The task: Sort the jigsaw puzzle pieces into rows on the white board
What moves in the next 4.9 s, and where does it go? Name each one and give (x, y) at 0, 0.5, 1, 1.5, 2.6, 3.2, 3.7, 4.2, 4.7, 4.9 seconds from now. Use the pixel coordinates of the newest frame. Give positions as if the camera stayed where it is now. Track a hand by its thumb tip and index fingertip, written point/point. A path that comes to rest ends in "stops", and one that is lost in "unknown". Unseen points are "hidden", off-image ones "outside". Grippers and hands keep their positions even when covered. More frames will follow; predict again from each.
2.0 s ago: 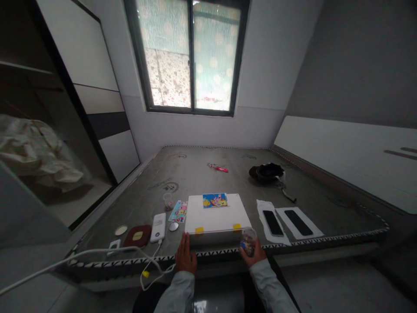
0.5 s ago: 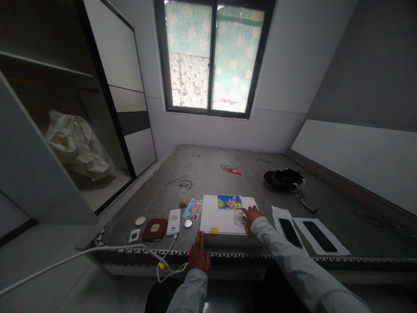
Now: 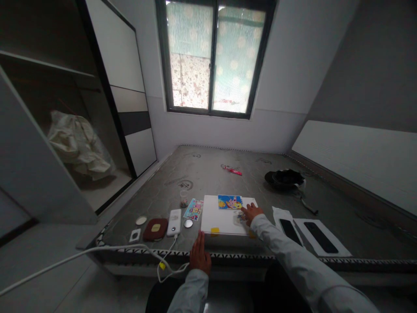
clear plastic cup: (240, 217) (238, 216) (238, 215) (239, 213) (239, 202) (246, 202) (262, 199) (270, 206) (268, 201) (266, 197)
right hand: (250, 224)/(241, 210) (246, 219)/(239, 208) (244, 213)/(239, 208) (243, 210)/(240, 208) (243, 204)/(241, 205) (257, 211)/(244, 202) (261, 207)/(265, 198) (265, 212)/(270, 208) (262, 205)/(269, 204) (259, 202)/(266, 200)

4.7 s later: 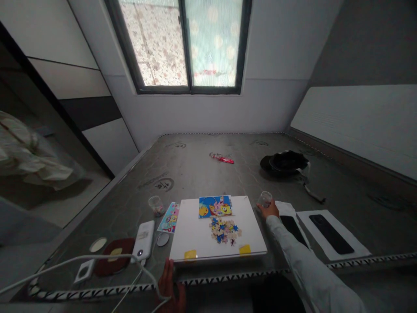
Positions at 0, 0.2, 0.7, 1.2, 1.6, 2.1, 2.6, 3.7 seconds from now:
clear plastic cup: (265, 201) (262, 196) (255, 199) stops
right hand: (258, 204)/(266, 200) (254, 200)/(263, 196) (250, 205)/(258, 196) (257, 206)/(263, 192) (238, 214)/(232, 209) (232, 214)/(229, 208) (231, 223)/(219, 220) unknown

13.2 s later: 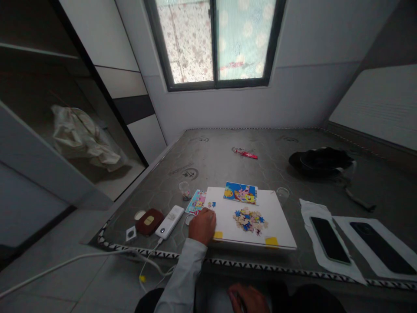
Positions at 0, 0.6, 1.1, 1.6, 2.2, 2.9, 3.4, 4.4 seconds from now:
yellow jigsaw piece: hidden hidden hidden hidden hidden hidden (228, 211) (220, 202)
left hand: (213, 215)/(214, 217) (223, 218)/(218, 211) (238, 218)/(239, 207) (230, 215)/(233, 212) (218, 221)/(220, 216) (239, 220)/(241, 212) (227, 212)/(228, 209) (226, 213)/(224, 202)

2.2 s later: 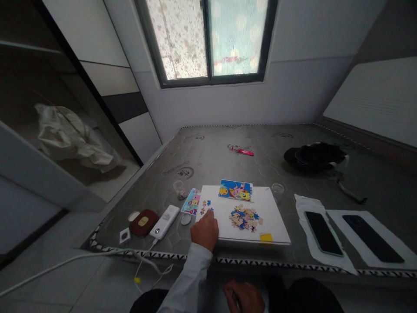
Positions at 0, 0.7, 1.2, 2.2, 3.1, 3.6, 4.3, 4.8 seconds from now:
yellow jigsaw piece: hidden hidden (222, 210) (214, 201) stops
left hand: (213, 220)/(214, 214) (234, 218)/(236, 210) (222, 210)/(223, 207) (221, 212)/(219, 201) (221, 212)/(223, 206) (217, 211)/(219, 207) (221, 213)/(222, 204) (223, 212)/(223, 212)

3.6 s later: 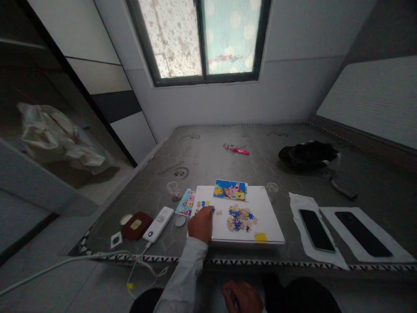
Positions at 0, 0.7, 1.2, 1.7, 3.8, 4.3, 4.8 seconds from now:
pale patterned jigsaw piece: (220, 212) (220, 212) (218, 211) (216, 211) (218, 203) stops
left hand: (211, 212)/(214, 208) (215, 214)/(216, 204) (217, 213)/(218, 212) (215, 219)/(218, 218) (230, 216)/(234, 209) (229, 215)/(231, 207) (229, 212)/(230, 208)

